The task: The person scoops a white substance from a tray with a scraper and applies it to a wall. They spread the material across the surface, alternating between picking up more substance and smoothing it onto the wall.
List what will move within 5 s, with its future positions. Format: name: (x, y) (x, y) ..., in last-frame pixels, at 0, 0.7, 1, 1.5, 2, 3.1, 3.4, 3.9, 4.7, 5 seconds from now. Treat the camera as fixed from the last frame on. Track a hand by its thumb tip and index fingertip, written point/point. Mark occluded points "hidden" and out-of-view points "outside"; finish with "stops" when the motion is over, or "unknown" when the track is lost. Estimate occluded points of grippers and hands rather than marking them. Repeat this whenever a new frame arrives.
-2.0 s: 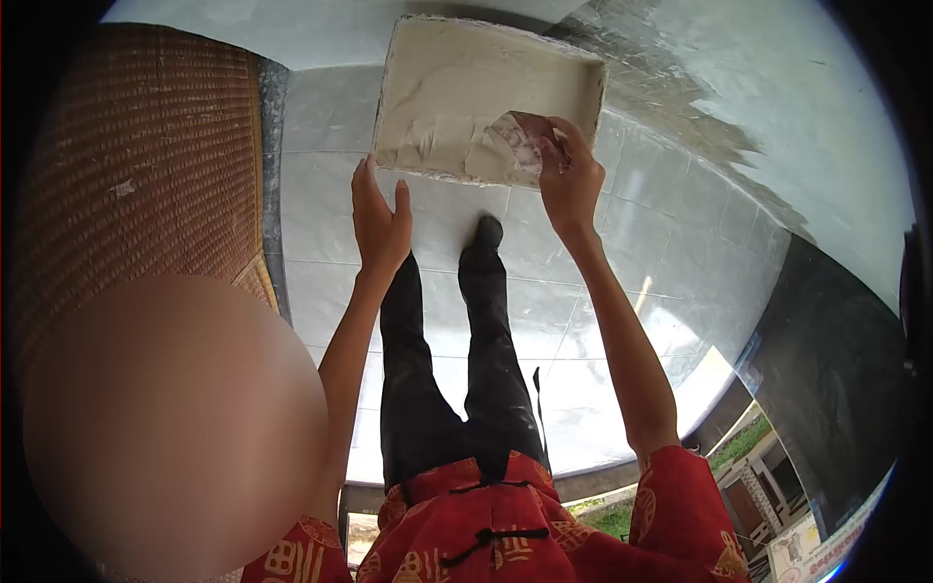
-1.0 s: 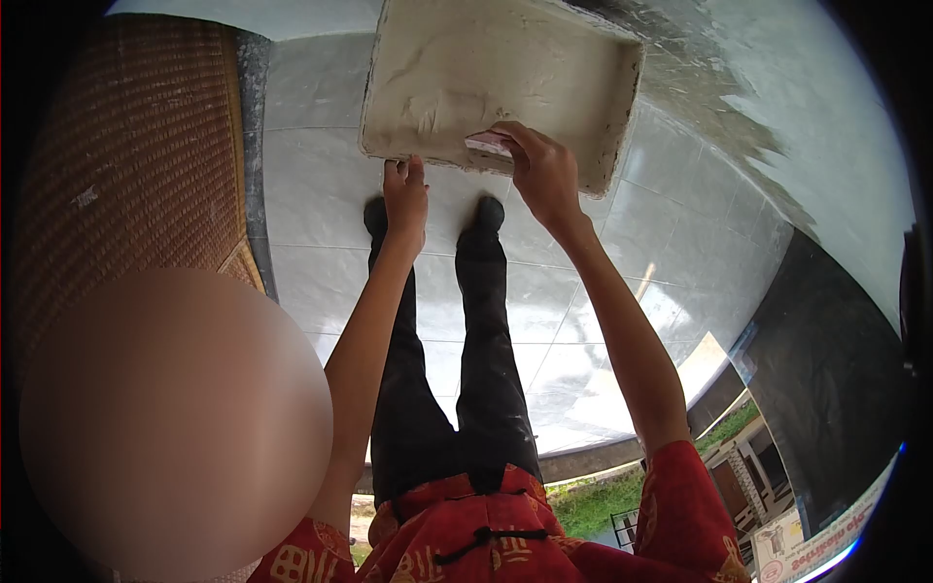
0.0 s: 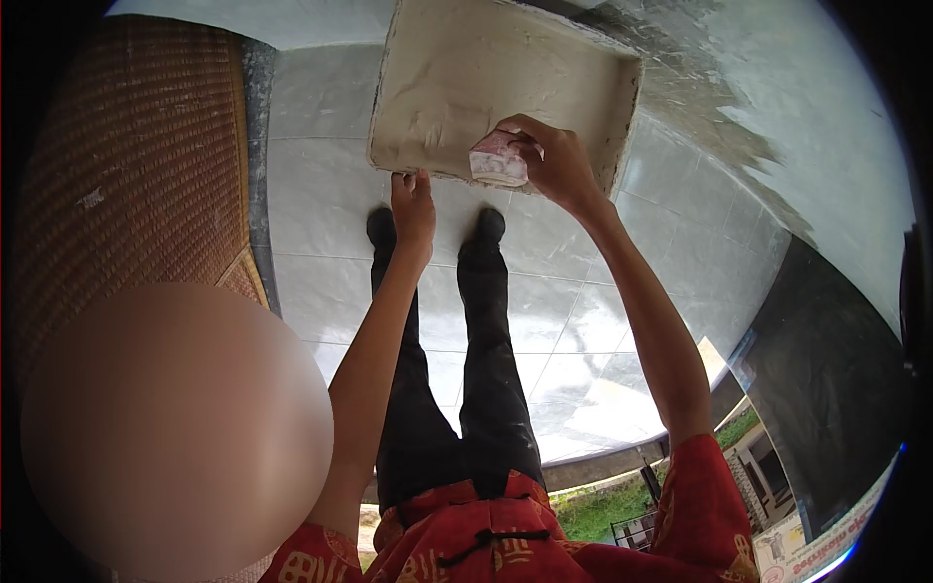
reddish plaster-smeared scraper: (500, 159) (700, 143) hidden hidden hidden hidden hidden hidden hidden hidden
left hand: (423, 164)/(412, 160) (299, 142)/(276, 104) unknown
right hand: (515, 142)/(500, 124) (788, 166)/(743, 91) unknown

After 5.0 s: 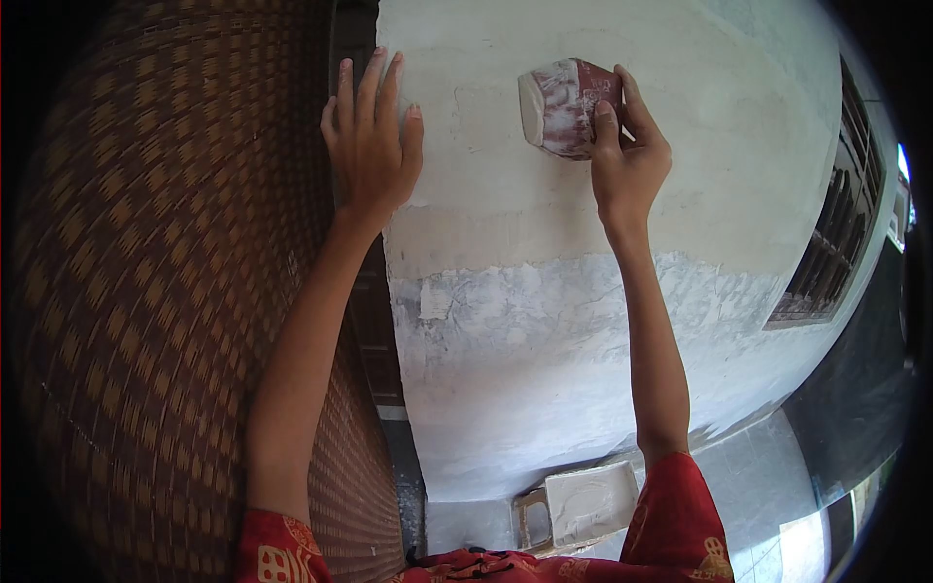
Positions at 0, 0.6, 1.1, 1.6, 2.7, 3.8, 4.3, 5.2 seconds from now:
reddish plaster-smeared scraper: (569, 108) (538, 82) (489, 100) (566, 100) (557, 117) (492, 106) (541, 109) (497, 105)
right hand: (603, 107)/(614, 69) (578, 79)/(593, 42) (539, 95)/(548, 56) (601, 104)/(615, 68) (591, 122)/(605, 86) (534, 106)/(542, 66) (574, 107)/(588, 73) (535, 102)/(545, 65)

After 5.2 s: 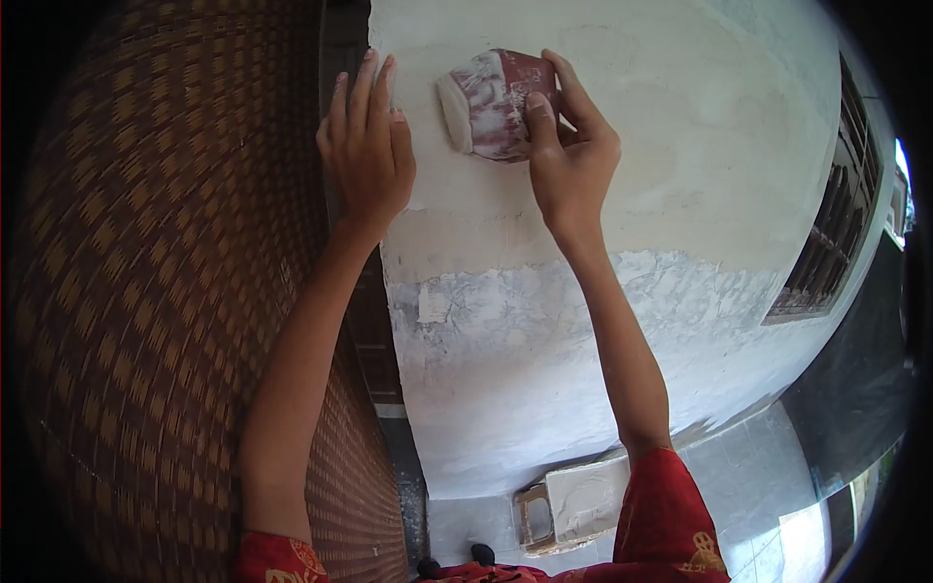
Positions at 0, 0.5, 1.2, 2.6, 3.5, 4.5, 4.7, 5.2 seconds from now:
reddish plaster-smeared scraper: (496, 105) (481, 97) (566, 97) (498, 93) (503, 110) (494, 111) (586, 115) (649, 145)
right hand: (535, 102)/(546, 63) (518, 89)/(530, 46) (603, 103)/(621, 69) (539, 92)/(553, 51) (540, 107)/(557, 68) (545, 110)/(557, 72) (614, 121)/(631, 92) (694, 159)/(712, 129)

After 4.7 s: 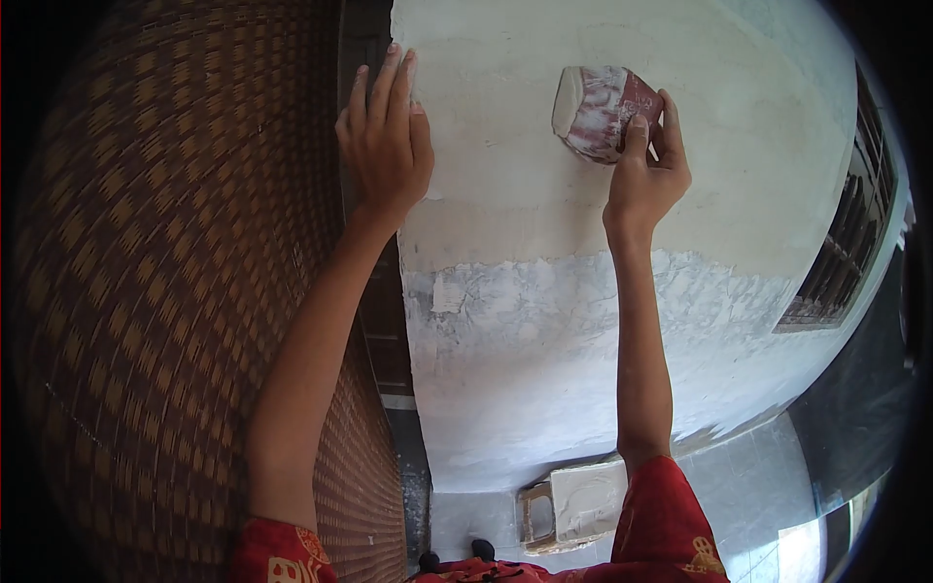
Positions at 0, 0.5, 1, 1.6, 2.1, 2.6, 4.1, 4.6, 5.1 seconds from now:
reddish plaster-smeared scraper: (605, 112) (666, 143) (816, 287) (862, 405) (831, 419) (738, 429) (597, 521) (600, 522) (616, 507)
left hand: (410, 108)/(411, 57) (441, 135)/(436, 74) (635, 250)/(648, 164) (808, 407)/(835, 361) (769, 442)/(783, 405) (671, 467)/(665, 447) (584, 537)/(552, 529) (584, 537)/(551, 529) (582, 533)/(555, 521)
right hand: (632, 119)/(649, 91) (709, 158)/(728, 130) (844, 313)/(847, 280) (874, 417)/(878, 394) (844, 426)/(845, 407) (752, 426)/(749, 416) (602, 518)/(596, 516) (606, 518)/(599, 514) (622, 499)/(618, 494)

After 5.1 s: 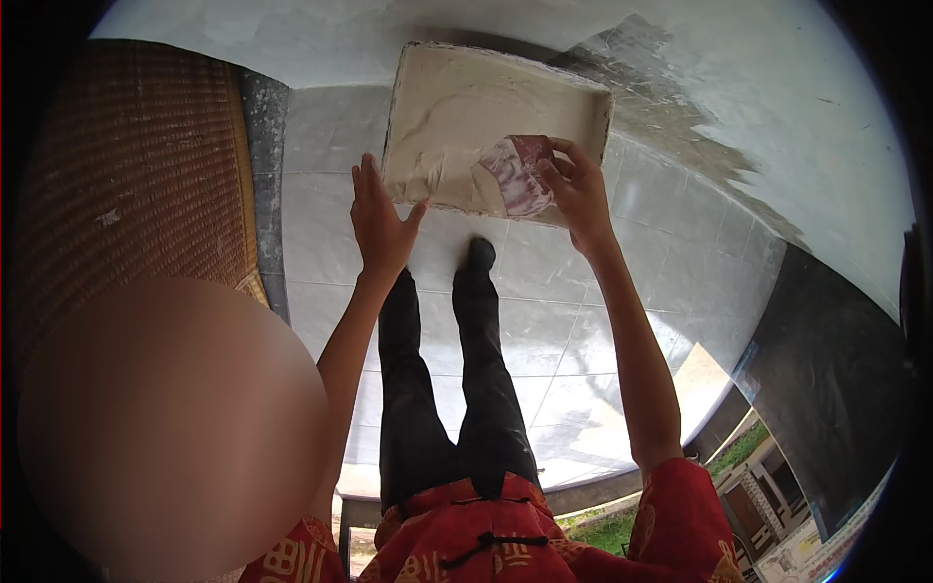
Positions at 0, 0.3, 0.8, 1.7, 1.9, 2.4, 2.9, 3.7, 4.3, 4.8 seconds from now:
reddish plaster-smeared scraper: (518, 173) (620, 125) hidden hidden hidden hidden hidden hidden hidden hidden
left hand: (430, 202)/(369, 157) (417, 101)/(367, 36) unknown
right hand: (538, 161)/(536, 145) (678, 133)/(664, 101) unknown

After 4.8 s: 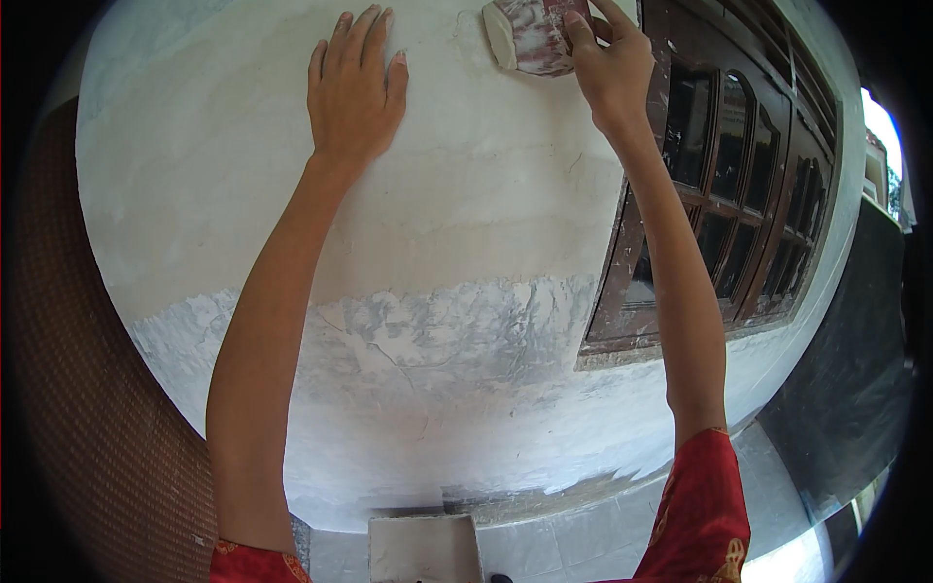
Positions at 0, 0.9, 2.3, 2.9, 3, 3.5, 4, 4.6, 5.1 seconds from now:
reddish plaster-smeared scraper: (535, 35) (532, 17) (553, 24) (588, 14) (503, 20) (499, 20) (540, 34) (593, 19) (544, 20)
right hand: (570, 18)/outside outside (590, 11)/outside (607, 4)/outside outside outside (583, 16)/outside outside (588, 6)/outside

